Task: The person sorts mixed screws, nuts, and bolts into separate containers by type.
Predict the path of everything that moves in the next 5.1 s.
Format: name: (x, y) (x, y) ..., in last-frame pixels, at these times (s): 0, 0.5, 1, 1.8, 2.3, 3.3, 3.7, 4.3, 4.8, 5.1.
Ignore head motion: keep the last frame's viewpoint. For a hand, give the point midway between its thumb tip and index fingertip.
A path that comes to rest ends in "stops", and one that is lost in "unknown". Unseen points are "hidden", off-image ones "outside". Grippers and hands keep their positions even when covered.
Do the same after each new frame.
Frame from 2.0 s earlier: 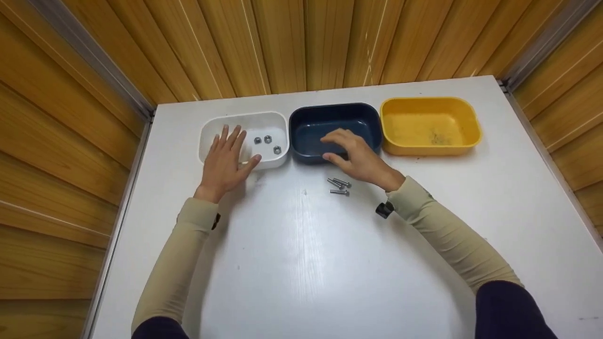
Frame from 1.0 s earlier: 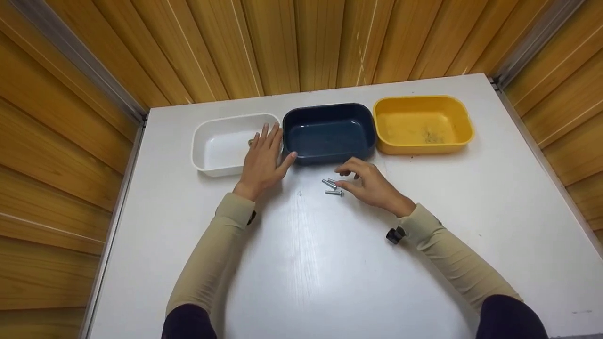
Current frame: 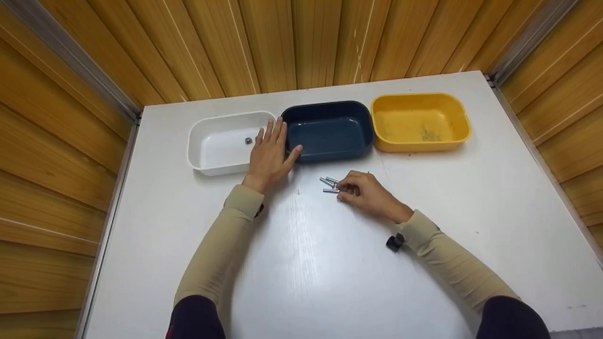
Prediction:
silver bolt: (332, 191) (331, 192) (332, 192) (332, 193) (332, 188) (317, 154) (309, 146) (308, 135) (294, 153) (294, 153)
right hand: (341, 197) (340, 198) (339, 199) (340, 198) (340, 192) (330, 159) (323, 149) (320, 137) stops

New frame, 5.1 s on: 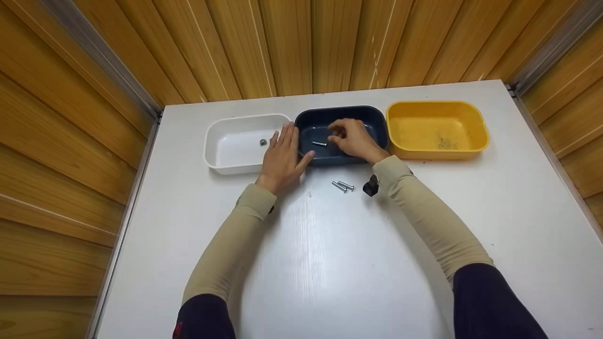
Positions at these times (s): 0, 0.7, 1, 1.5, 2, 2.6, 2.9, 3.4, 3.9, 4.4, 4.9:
right hand: (334, 137) (336, 140) (336, 141) (337, 145) (341, 153) (346, 165) (349, 174) (352, 185) (353, 191) stops

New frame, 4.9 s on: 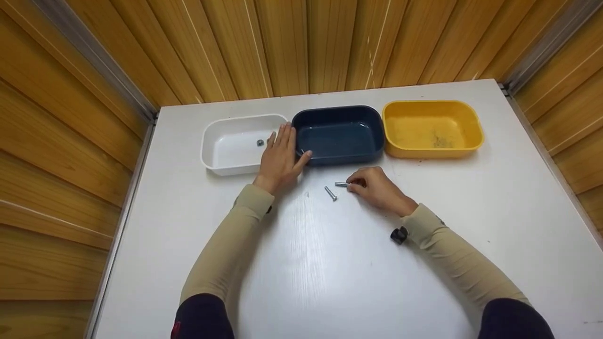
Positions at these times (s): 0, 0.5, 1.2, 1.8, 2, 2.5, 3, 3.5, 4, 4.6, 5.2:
silver bolt: (343, 185) (343, 177) (341, 151) (337, 129) stops
silver bolt: (331, 193) (331, 193) (331, 193) hidden hidden hidden hidden hidden hidden hidden (302, 169)
right hand: (351, 190) (351, 182) (350, 157) (347, 134) (347, 131) (347, 130) (343, 136) (324, 164) (308, 174) stops

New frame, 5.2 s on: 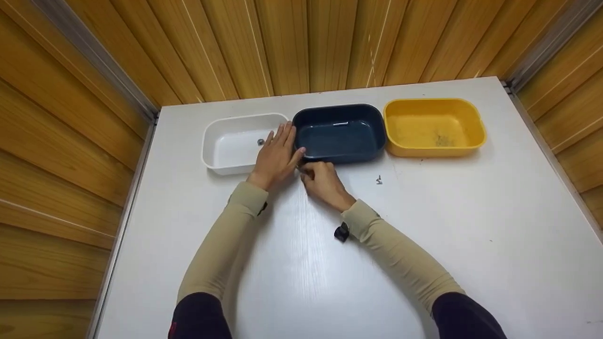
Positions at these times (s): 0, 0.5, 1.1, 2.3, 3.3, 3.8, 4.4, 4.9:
silver bolt: (301, 170) (302, 170) (302, 173) (310, 176) (325, 150) (333, 136) (335, 133) (340, 134)
right hand: (306, 175) (308, 175) (311, 178) (320, 178) (336, 154) (344, 139) (345, 135) (346, 132)

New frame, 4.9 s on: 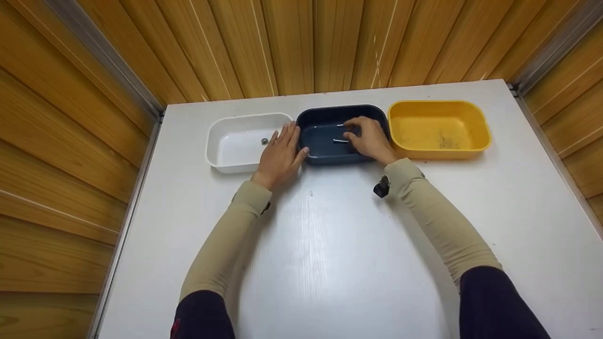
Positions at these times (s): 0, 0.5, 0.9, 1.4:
right hand: (349, 133) (352, 131) (360, 130) (388, 136)

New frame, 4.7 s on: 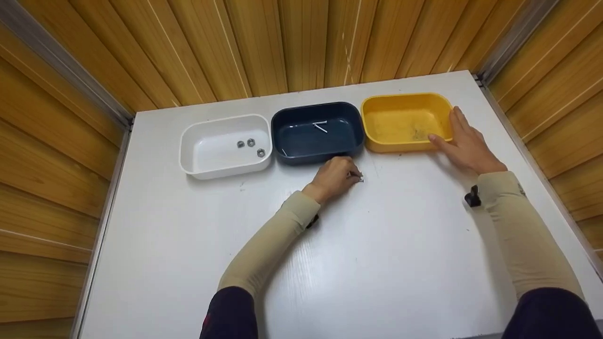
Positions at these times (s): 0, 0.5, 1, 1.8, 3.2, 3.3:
small dark screw: (361, 177) (360, 177) (361, 175) (370, 162) (389, 122) (390, 121)
left hand: (366, 181) (364, 181) (366, 179) (377, 166) (394, 125) (395, 124)

